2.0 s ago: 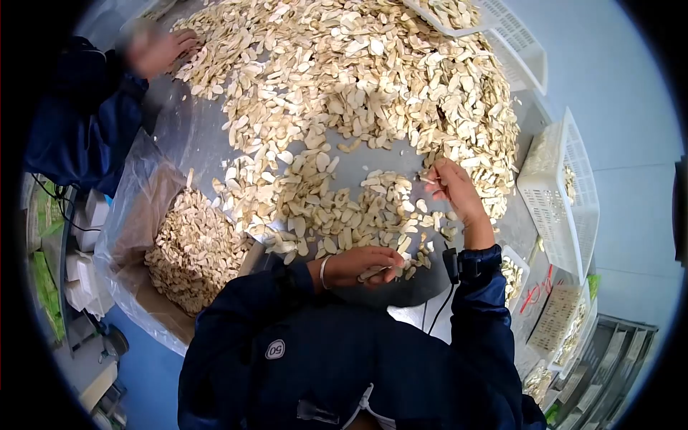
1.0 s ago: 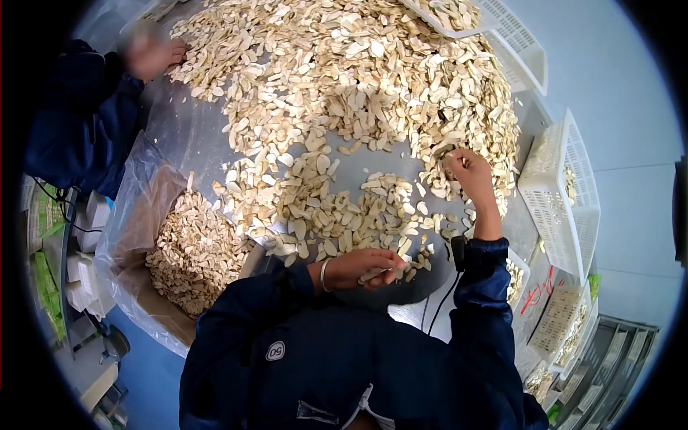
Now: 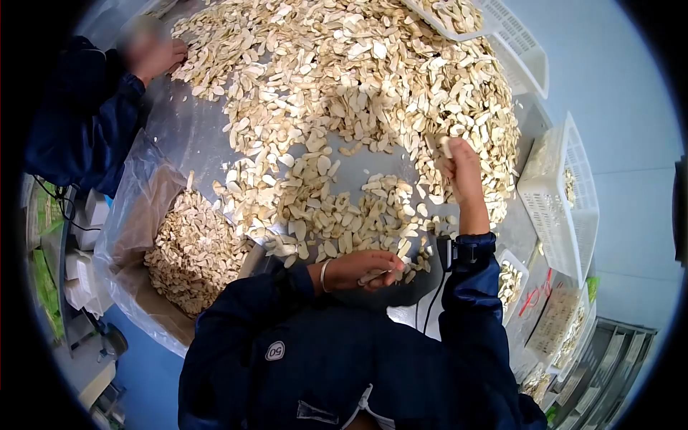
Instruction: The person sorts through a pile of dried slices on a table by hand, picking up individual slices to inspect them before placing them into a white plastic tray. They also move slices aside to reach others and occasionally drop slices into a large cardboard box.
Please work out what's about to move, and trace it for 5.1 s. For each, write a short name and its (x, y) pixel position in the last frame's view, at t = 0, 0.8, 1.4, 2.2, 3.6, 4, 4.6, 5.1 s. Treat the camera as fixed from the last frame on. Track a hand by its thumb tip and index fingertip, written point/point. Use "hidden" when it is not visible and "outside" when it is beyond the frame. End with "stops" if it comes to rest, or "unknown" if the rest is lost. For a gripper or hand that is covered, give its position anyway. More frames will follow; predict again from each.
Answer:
small bunch of dried slices: (374, 276) (373, 277) (374, 278) (408, 279) (414, 278) hidden hidden hidden
pale oval dried slice: (446, 147) (472, 128) (451, 132) (427, 256) (430, 268) (443, 266) (446, 213) (514, 18)
left hand: (393, 264)/(402, 270) (392, 266)/(402, 270) (394, 266)/(402, 271) (415, 255)/(415, 262) (410, 261)/(426, 251) (393, 241)/(401, 225) (386, 273)/(392, 270) (383, 267)/(391, 264)
right hand: (450, 143)/(443, 144) (474, 113)/(470, 115) (444, 126)/(445, 124) (437, 268)/(437, 266) (426, 264)/(420, 265) (432, 259)/(437, 251) (446, 228)/(444, 232) (525, 16)/(515, 13)

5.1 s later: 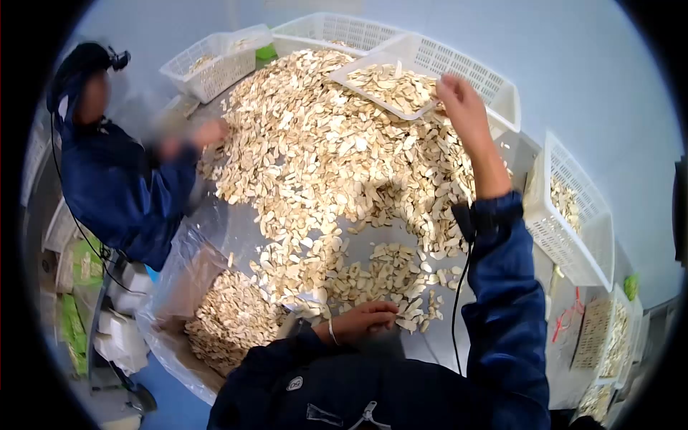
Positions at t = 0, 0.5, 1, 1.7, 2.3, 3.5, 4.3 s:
left hand: (391, 316)/(399, 313) (398, 323)/(409, 321) (403, 330)/(414, 331) (400, 333)/(411, 331) (399, 334)/(410, 335) (400, 351)/(408, 356) (389, 322)/(399, 330)
right hand: (442, 82)/(442, 79) (409, 178)/(410, 174) (423, 172)/(416, 174) (388, 217)/(388, 211) (417, 279)/(412, 270) (390, 308)/(392, 297) (399, 312)/(397, 310)

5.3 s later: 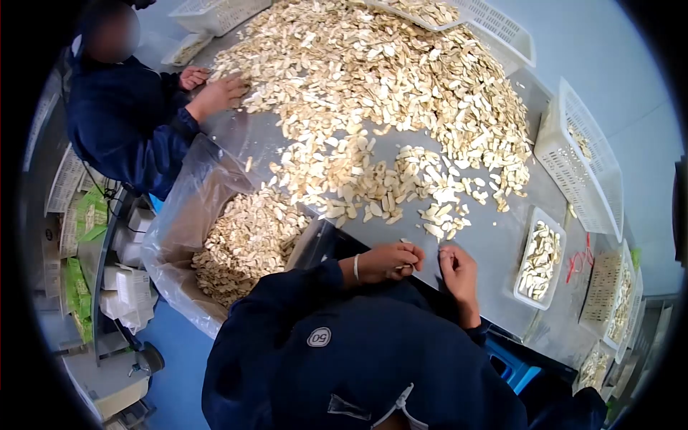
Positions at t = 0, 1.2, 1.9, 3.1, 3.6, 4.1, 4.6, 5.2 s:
handful of dried slices: (405, 264) (454, 226) (495, 207) (465, 195) (465, 199) (464, 202) (460, 206) (456, 206)
left hand: (417, 258)/(420, 261) (467, 207)/(467, 219) (445, 247)/(453, 243) (394, 176)/(398, 167) (411, 179)/(413, 169) (396, 168)/(397, 156) (356, 155)/(353, 146) (337, 150)/(336, 145)
right hand: (444, 255)/(443, 253) (466, 213)/(454, 212) (503, 195)/(498, 194) (467, 185)/(459, 186) (460, 196)/(452, 194) (467, 189)/(457, 187) (458, 196)/(450, 192) (456, 196)/(449, 192)

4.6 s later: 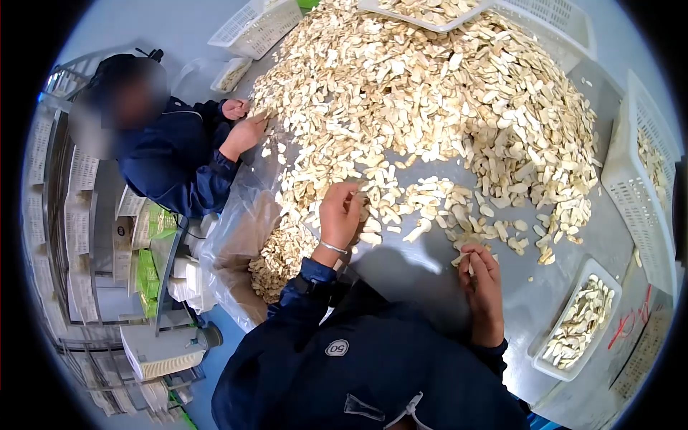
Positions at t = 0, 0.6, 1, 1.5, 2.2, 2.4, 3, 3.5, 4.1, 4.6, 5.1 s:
handful of dried slices: (472, 268) (467, 267) (470, 267) (496, 263) (537, 280) (532, 283) (526, 282) (532, 284) (529, 282) stops
left hand: (362, 199)/(359, 190) (340, 197)/(338, 191) (364, 230)/(363, 216) (405, 203)/(410, 197) (438, 223)/(442, 217) (471, 250)/(482, 240) (485, 277)/(499, 262) (477, 233)/(480, 226) (526, 230)/(533, 221) (485, 197)/(487, 195) (487, 203)/(486, 194)
right hand: (472, 255)/(463, 250) (470, 256)/(463, 248) (471, 255)/(463, 249) (497, 256)/(490, 249) (558, 262)/(557, 252) (553, 262)/(552, 255) (547, 259)/(543, 252) (555, 265)/(553, 258) (550, 260)/(544, 256) (545, 259)/(538, 253) (543, 259)/(538, 255)

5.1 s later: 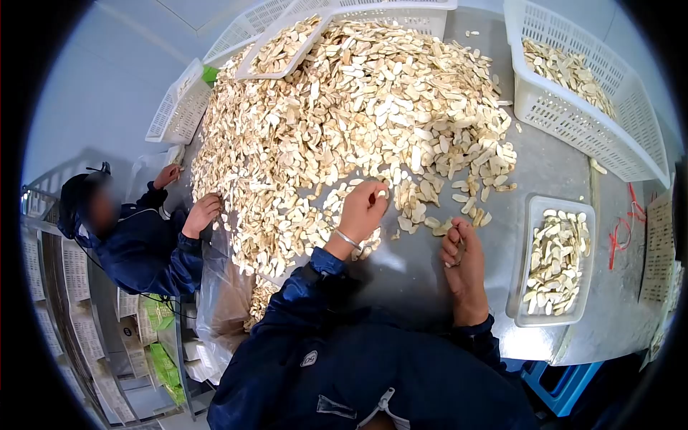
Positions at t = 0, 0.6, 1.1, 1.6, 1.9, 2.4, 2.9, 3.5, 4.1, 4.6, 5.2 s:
handful of dried slices: (455, 254) (454, 254) (455, 254) (452, 256) (452, 256) (448, 255) (447, 256) (445, 258) (449, 255) (472, 244) (441, 252)
small pale dried slice: (382, 193) (388, 201) (394, 207) (390, 194) (298, 69) hidden hidden hidden hidden hidden hidden
left hand: (386, 198)/(383, 191) (423, 214)/(413, 196) (403, 212)/(407, 202) (382, 191)/(391, 188) (298, 78)/(307, 79) (347, 63)/(340, 57) (371, 75)/(369, 75) (346, 119)/(352, 116) (400, 208)/(407, 187) (430, 251)/(433, 241) (434, 238)/(439, 236)
right hand: (462, 224)/(456, 223) (461, 224)/(453, 222) (461, 224)/(452, 222) (460, 224)/(452, 223) (461, 227)/(452, 224) (457, 227)/(449, 226) (452, 228)/(447, 228) (451, 229)/(444, 227) (454, 227)/(447, 227) (472, 229)/(465, 226) (441, 240)/(432, 237)

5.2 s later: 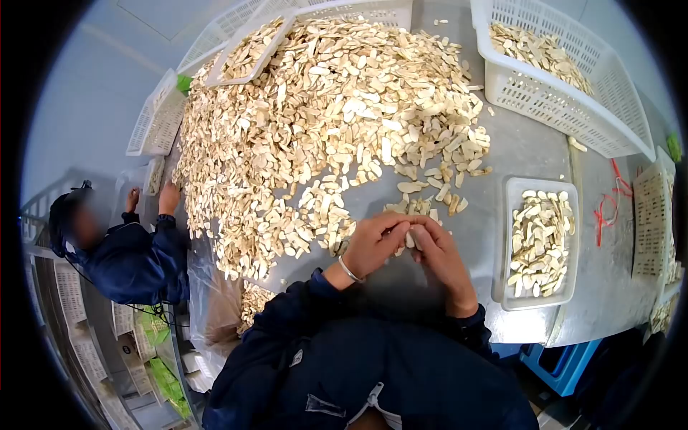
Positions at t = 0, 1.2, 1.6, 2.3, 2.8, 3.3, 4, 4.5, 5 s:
handful of dried slices: (415, 241) (439, 233) (432, 237) (425, 231) (450, 227) (541, 235) hidden hidden hidden
long pale dried slice: hidden (411, 184) (406, 200) (407, 217) hidden hidden hidden hidden hidden
left hand: (406, 227)/(412, 225) (405, 193)/(407, 183) (401, 202)/(405, 203) (402, 219)/(414, 212) (390, 227)/(393, 225) (390, 226)/(385, 217) (334, 228)/(334, 222) (331, 235)/(325, 221) (396, 307)/(401, 300)
right hand: (414, 228)/(405, 227) (442, 217)/(436, 220) (434, 217)/(427, 213) (420, 223)/(412, 215) (450, 222)/(446, 219) (544, 237)/(555, 226) (422, 246)/(420, 234) (419, 256)/(411, 247) (396, 236)/(400, 229)

